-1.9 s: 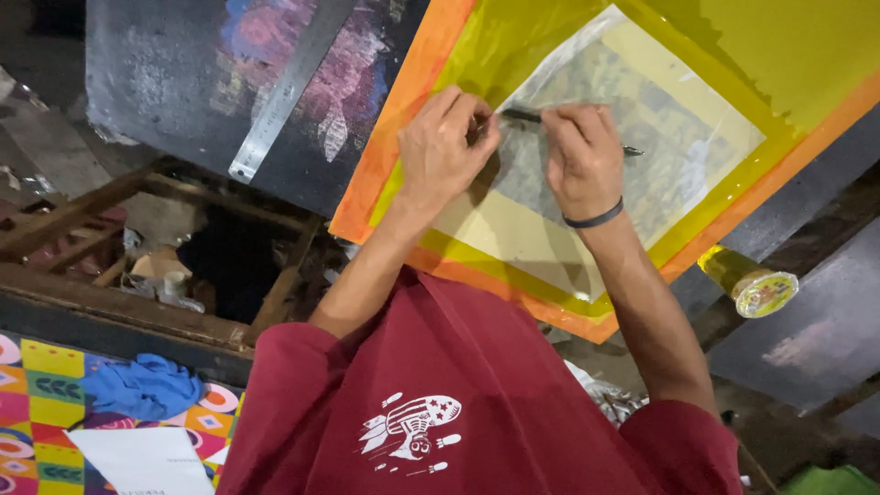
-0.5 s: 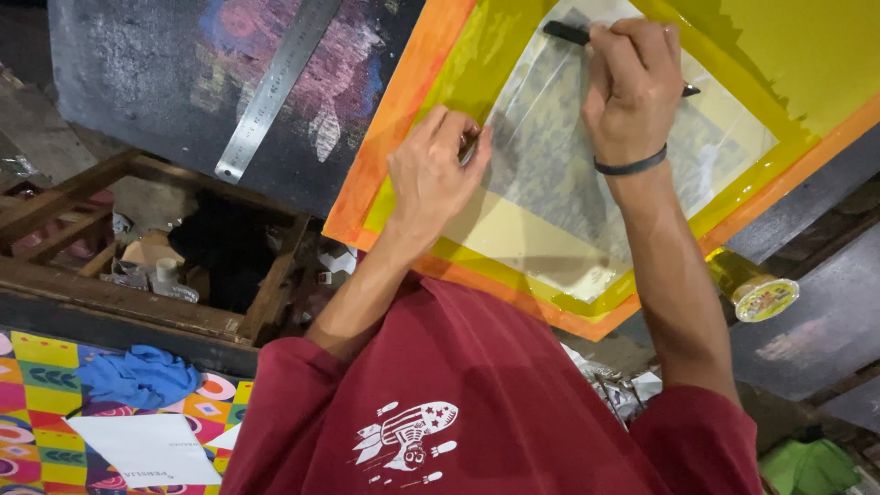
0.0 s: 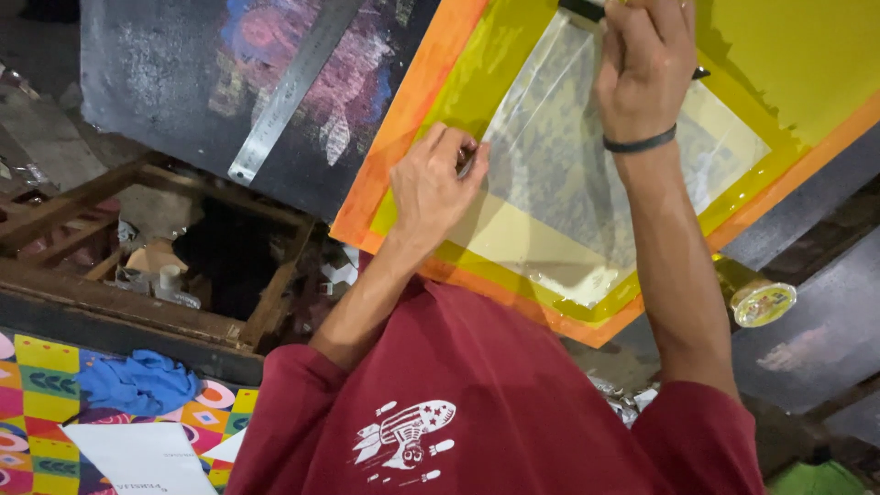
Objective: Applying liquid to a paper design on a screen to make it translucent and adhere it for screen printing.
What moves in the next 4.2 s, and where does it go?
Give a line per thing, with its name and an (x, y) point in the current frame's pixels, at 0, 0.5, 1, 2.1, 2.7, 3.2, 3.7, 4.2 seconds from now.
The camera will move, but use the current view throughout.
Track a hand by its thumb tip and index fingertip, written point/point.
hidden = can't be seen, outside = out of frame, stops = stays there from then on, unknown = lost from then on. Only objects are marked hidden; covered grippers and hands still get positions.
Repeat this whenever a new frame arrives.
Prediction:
translucent printed paper sheet: (594, 151) (588, 153) (578, 140) (589, 157) (616, 165) (609, 163) (608, 150) (608, 166)
black scraper strip: (635, 39) (570, 147) (575, 117) (623, 48) (559, 160) (579, 121) (604, 92) (633, 58)
left hand: (480, 144)/(467, 155) (481, 155)/(466, 160) (475, 154)/(463, 158) (521, 85)/(492, 94) (488, 157)/(478, 155) (471, 163)/(462, 168) (471, 167)/(458, 174) (515, 100)/(505, 102)
right hand: (630, 17)/(615, 19) (552, 143)/(541, 141) (561, 105)/(549, 103) (604, 27)/(597, 28) (536, 150)/(531, 146) (565, 102)/(562, 101) unknown

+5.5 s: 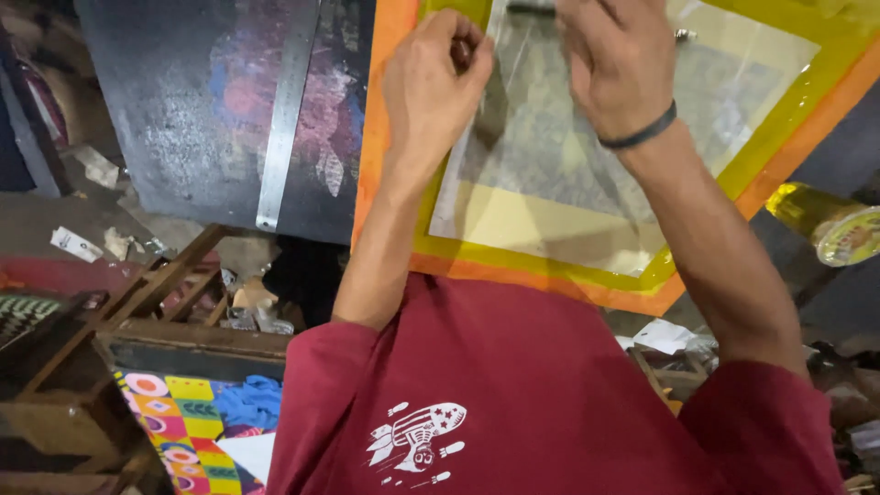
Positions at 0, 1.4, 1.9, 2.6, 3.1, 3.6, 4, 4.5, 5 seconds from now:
translucent printed paper sheet: (605, 124) (597, 91) (586, 65) (574, 66) (566, 72) (574, 76) (591, 57) (602, 54) (584, 49)
black scraper strip: hidden hidden (577, 78) (605, 76) (571, 70) (582, 62) (611, 59) (608, 67) (593, 83)
left hand: (483, 45)/(477, 54) (482, 54)/(473, 62) (482, 34)/(471, 55) (478, 79)/(470, 92) (482, 80)/(471, 90) (512, 65)/(491, 70) (516, 61)/(503, 70) (498, 62)/(490, 62) (489, 61)/(481, 69)

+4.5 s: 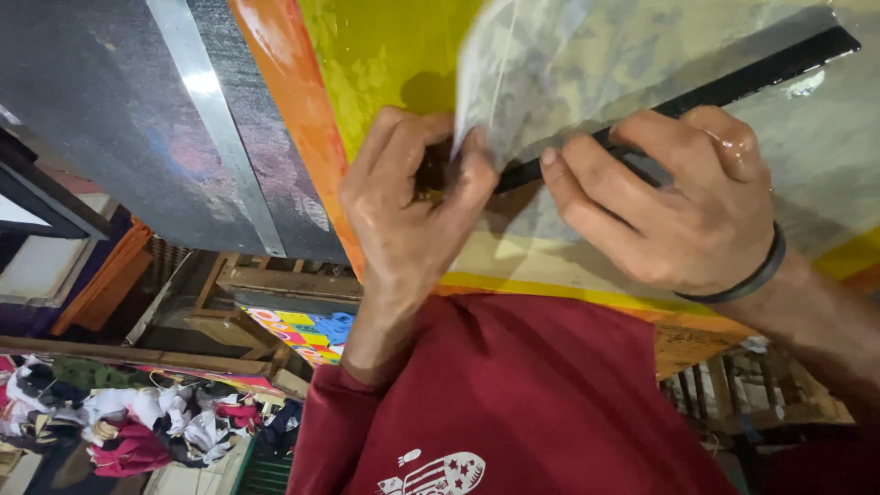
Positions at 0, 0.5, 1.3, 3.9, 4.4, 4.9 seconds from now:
translucent printed paper sheet: (660, 103) (616, 113) (562, 143) (616, 185) (660, 228) (674, 225)
black scraper strip: (677, 109) (646, 136) (604, 114) hidden (762, 49) (719, 320)
left hand: (474, 132)/(459, 140) (455, 142)/(443, 157) (442, 146)/(439, 157) (442, 89)/(423, 118) (450, 105)/(429, 118) (449, 110)/(436, 116)
right hand: (577, 147)/(573, 171) (550, 160)/(555, 175) (572, 131)/(561, 116) unknown

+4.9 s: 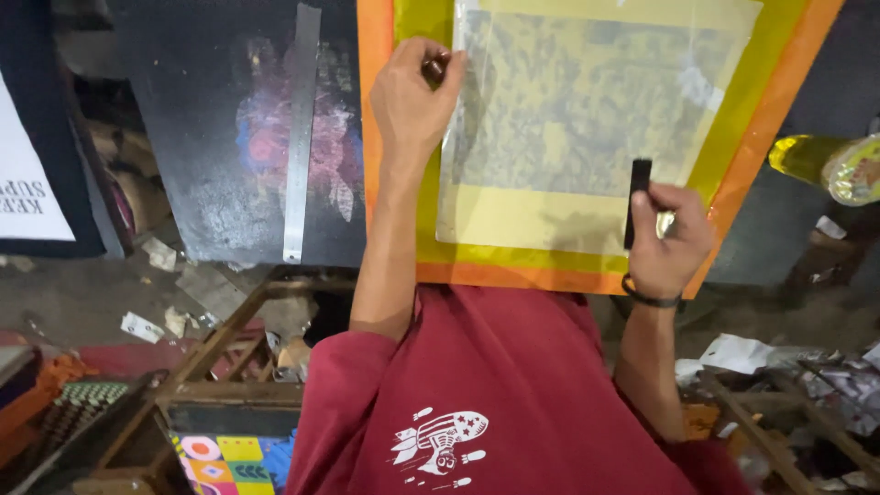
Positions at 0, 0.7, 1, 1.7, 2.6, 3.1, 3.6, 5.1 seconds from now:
translucent printed paper sheet: (584, 117) (572, 126) (571, 126) (577, 128) (578, 136) (582, 130) (591, 122) (587, 92)
black scraper strip: (637, 203) (640, 276) (618, 264) (615, 241) (668, 270) (667, 267) (668, 269) (489, 176)
left hand: (457, 53)/(447, 69) (448, 49)/(440, 64) (446, 55)/(445, 65) (459, 71)/(450, 79) (453, 130)/(446, 143) (455, 123)/(454, 130) (462, 102)/(443, 126) (458, 95)/(454, 100)
right hand: (644, 194)/(650, 193) (653, 267)/(657, 268) (632, 254)/(639, 255) (627, 230)/(634, 228) (701, 271)/(704, 264) (698, 268)/(699, 264) (696, 269)/(695, 266) (471, 168)/(471, 167)

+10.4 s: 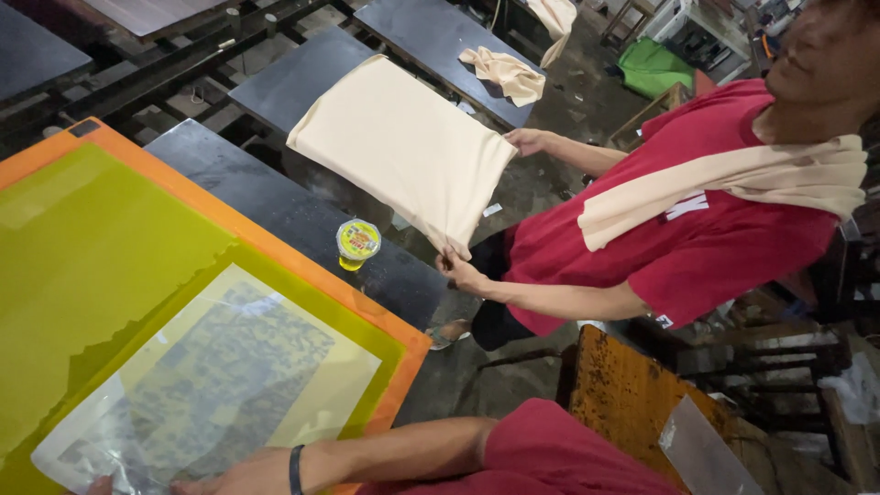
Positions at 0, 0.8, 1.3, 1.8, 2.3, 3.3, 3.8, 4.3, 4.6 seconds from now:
translucent printed paper sheet: hidden hidden (239, 405) (230, 407) (218, 419) (231, 423) (238, 426) (249, 425) (302, 445)
black scraper strip: hidden outside outside outside outside outside (432, 448) (514, 491) outside
right hand: outside/(164, 493) outside outside outside outside outside (420, 432)/(418, 430) (507, 469)/(503, 466) outside

